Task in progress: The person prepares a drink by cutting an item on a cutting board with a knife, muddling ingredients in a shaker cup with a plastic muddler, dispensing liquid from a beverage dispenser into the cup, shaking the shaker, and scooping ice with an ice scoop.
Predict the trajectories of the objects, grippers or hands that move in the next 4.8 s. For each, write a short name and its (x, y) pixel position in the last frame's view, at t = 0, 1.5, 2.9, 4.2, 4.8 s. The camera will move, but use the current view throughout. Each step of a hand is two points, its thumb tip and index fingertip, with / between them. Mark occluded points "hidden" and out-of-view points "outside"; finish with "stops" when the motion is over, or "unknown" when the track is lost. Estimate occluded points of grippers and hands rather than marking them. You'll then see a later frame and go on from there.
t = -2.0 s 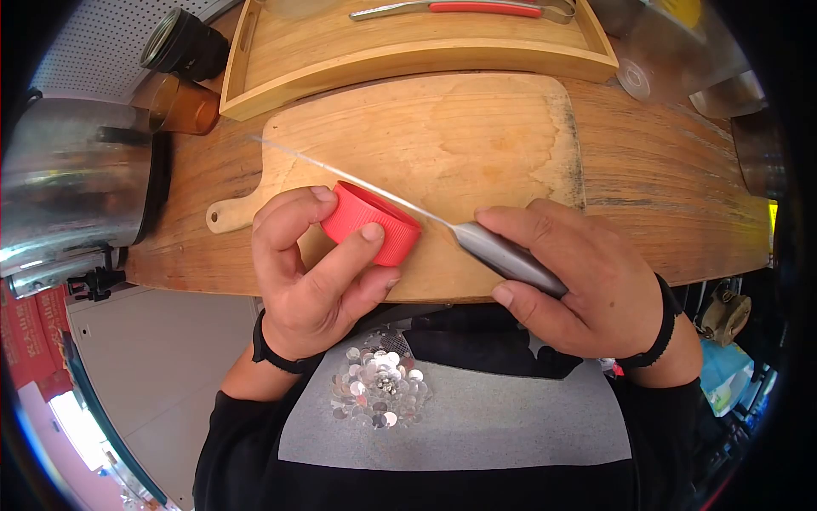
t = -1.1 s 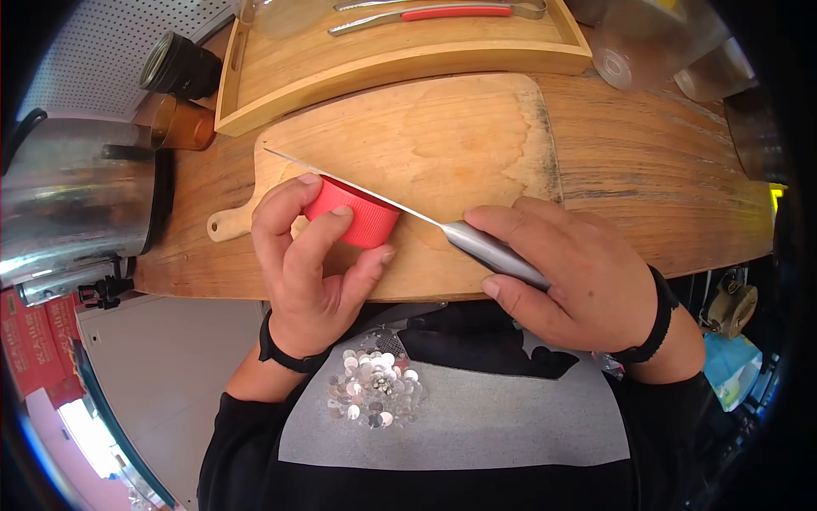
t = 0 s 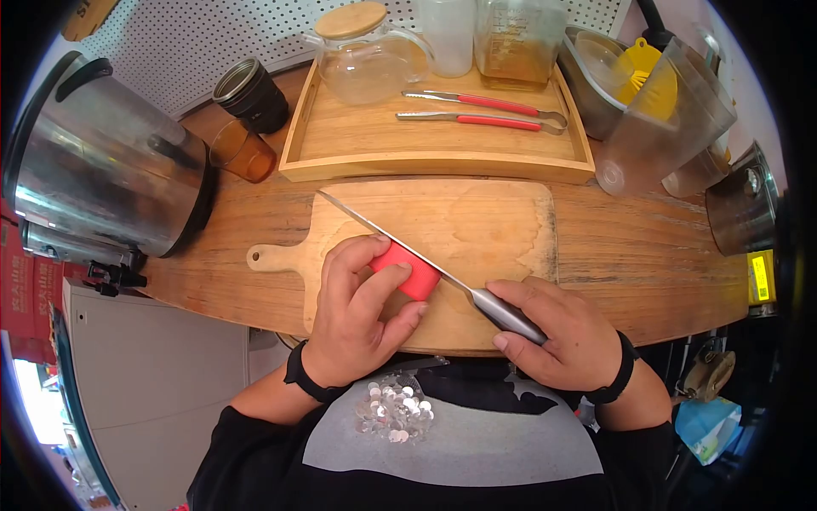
red plastic cap: (407, 271) (384, 283) (324, 125) stops
steel kitchen knife: (444, 273) (450, 146) (461, 145) stops
wooden cutting board: (428, 259) (428, 259) (419, 262) hidden (227, 43)
left hand: (418, 304)/(409, 264) (378, 313)/(377, 266) (276, 282)/(275, 249) unknown
right hand: (502, 339)/(493, 290) (531, 175)/(513, 140) (553, 206)/(542, 172) unknown

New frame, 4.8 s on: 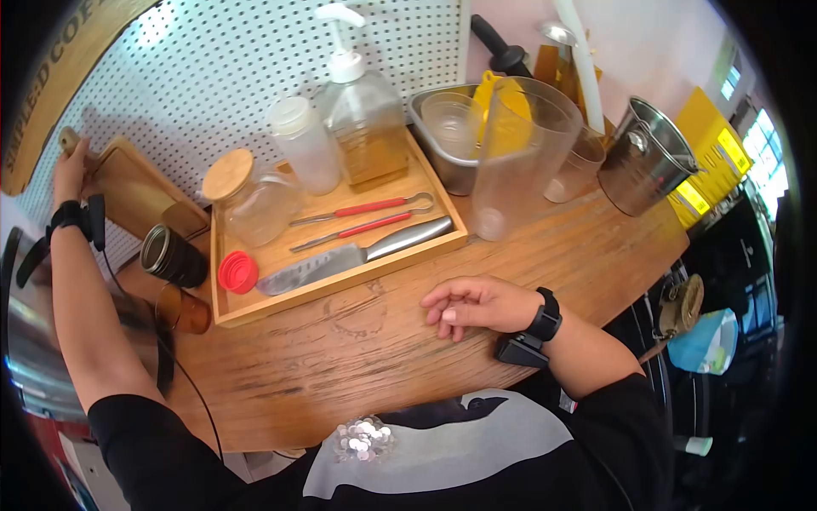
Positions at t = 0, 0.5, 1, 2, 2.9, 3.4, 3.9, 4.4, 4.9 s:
clear graduated shaker cup: (517, 160) (517, 160) (512, 161) (172, 305) (245, 294) (253, 293) (334, 286) (193, 288) (233, 281)
red-handled metal tongs: (364, 218) (364, 218) (364, 218) (357, 213) (384, 236) (376, 229) (374, 229) (356, 245) (336, 246)
left hand: (84, 135)/(82, 145) (95, 143)/(84, 146) (281, 457)/(149, 277) (167, 381)/(134, 294) (268, 386)/(183, 286) (268, 396)/(190, 286) (334, 413)/(254, 281) (230, 364)/(148, 291) (242, 344)/(173, 286)
right hand: (442, 314)/(421, 303) (553, 229)/(552, 190) (549, 198)/(565, 185) (386, 225)/(377, 199) (416, 259)/(416, 233) (404, 250)/(404, 226) (401, 244)/(399, 218) (392, 263)/(390, 235) (358, 257)/(359, 241)

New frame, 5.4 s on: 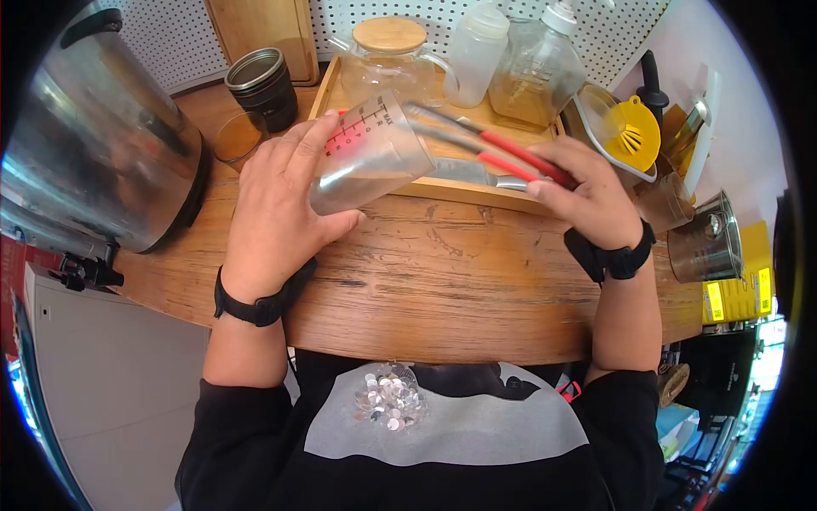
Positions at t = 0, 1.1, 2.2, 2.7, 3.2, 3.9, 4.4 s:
clear graduated shaker cup: (364, 156) (372, 161) (373, 163) (369, 159) (337, 138) (509, 196) (495, 191)
red-handled metal tongs: (495, 147) (511, 155) (493, 166) (508, 157) (541, 130) (520, 157) (497, 159)
left hand: (340, 217)/(335, 110) (339, 215)/(344, 116) (338, 217)/(343, 116) (338, 217)/(340, 115) (366, 203)/(295, 93) (516, 307)/(484, 148) (499, 308)/(481, 182)
right hand: (533, 187)/(532, 158) (533, 187)/(534, 161) (524, 199)/(521, 172) (536, 185)/(534, 167) (558, 164)/(558, 140) (529, 171)/(525, 156) (521, 165)/(511, 155)

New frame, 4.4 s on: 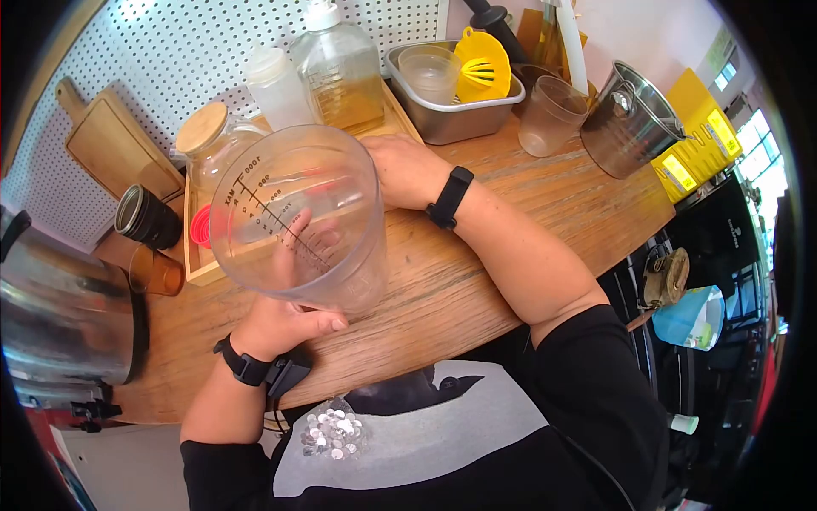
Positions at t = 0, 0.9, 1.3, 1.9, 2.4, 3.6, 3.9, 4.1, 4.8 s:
clear graduated shaker cup: (309, 224) (301, 224) (297, 225) (291, 235) (349, 195) (580, 129) (573, 133) (568, 135) (355, 193)
red-handled metal tongs: (325, 183) (327, 176) (339, 171) (333, 174) stops
metal ice scoop: hidden (659, 117) (659, 117) (647, 109) (669, 122) (674, 106) (678, 105) (684, 109) (664, 111)
right hand: (361, 171)/(350, 166) (364, 177)/(360, 169) (380, 162)/(371, 145) (659, 117)/(666, 117) (686, 118)/(682, 125) (716, 164)/(710, 163) (747, 163)/(739, 152) (760, 150)/(750, 133) (707, 118)/(703, 120)

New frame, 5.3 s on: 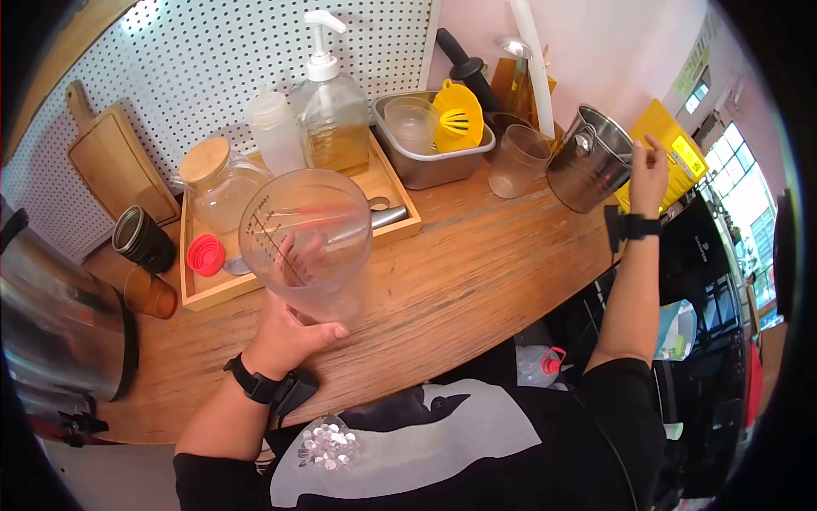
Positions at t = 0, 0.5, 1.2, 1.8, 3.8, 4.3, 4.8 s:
clear graduated shaker cup: (313, 247) (313, 247) (313, 247) (313, 246) (324, 250) (390, 263) (402, 278)
white plastic muddler: (535, 66) (535, 66) (535, 66) (535, 66) (621, 35) (477, 159) (400, 292)
right hand: (629, 141)/(634, 136) (435, 137)/(433, 120) (421, 138)/(423, 132) (422, 137)/(423, 135) unknown

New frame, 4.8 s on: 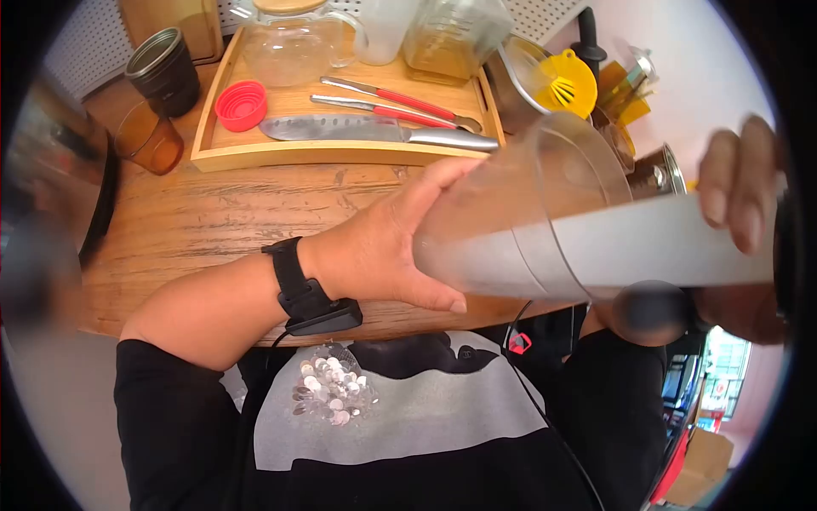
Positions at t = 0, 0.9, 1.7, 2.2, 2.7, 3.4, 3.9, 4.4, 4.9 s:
clear graduated shaker cup: (523, 217) (528, 229) (534, 305) (531, 300) (529, 293) (528, 290) (526, 285) (526, 288) (525, 277)
white plastic muddler: (619, 245) (588, 227) (547, 291) (547, 312) (553, 320) (560, 305) (554, 306) (552, 297) (550, 287)
left hand: (458, 311)/(472, 154) (455, 307)/(487, 166) (435, 351)/(512, 220) (437, 346)/(500, 227) (437, 344)/(498, 224) (437, 336)/(496, 221) (431, 336)/(493, 221) (430, 333)/(490, 222) (431, 329)/(486, 219)

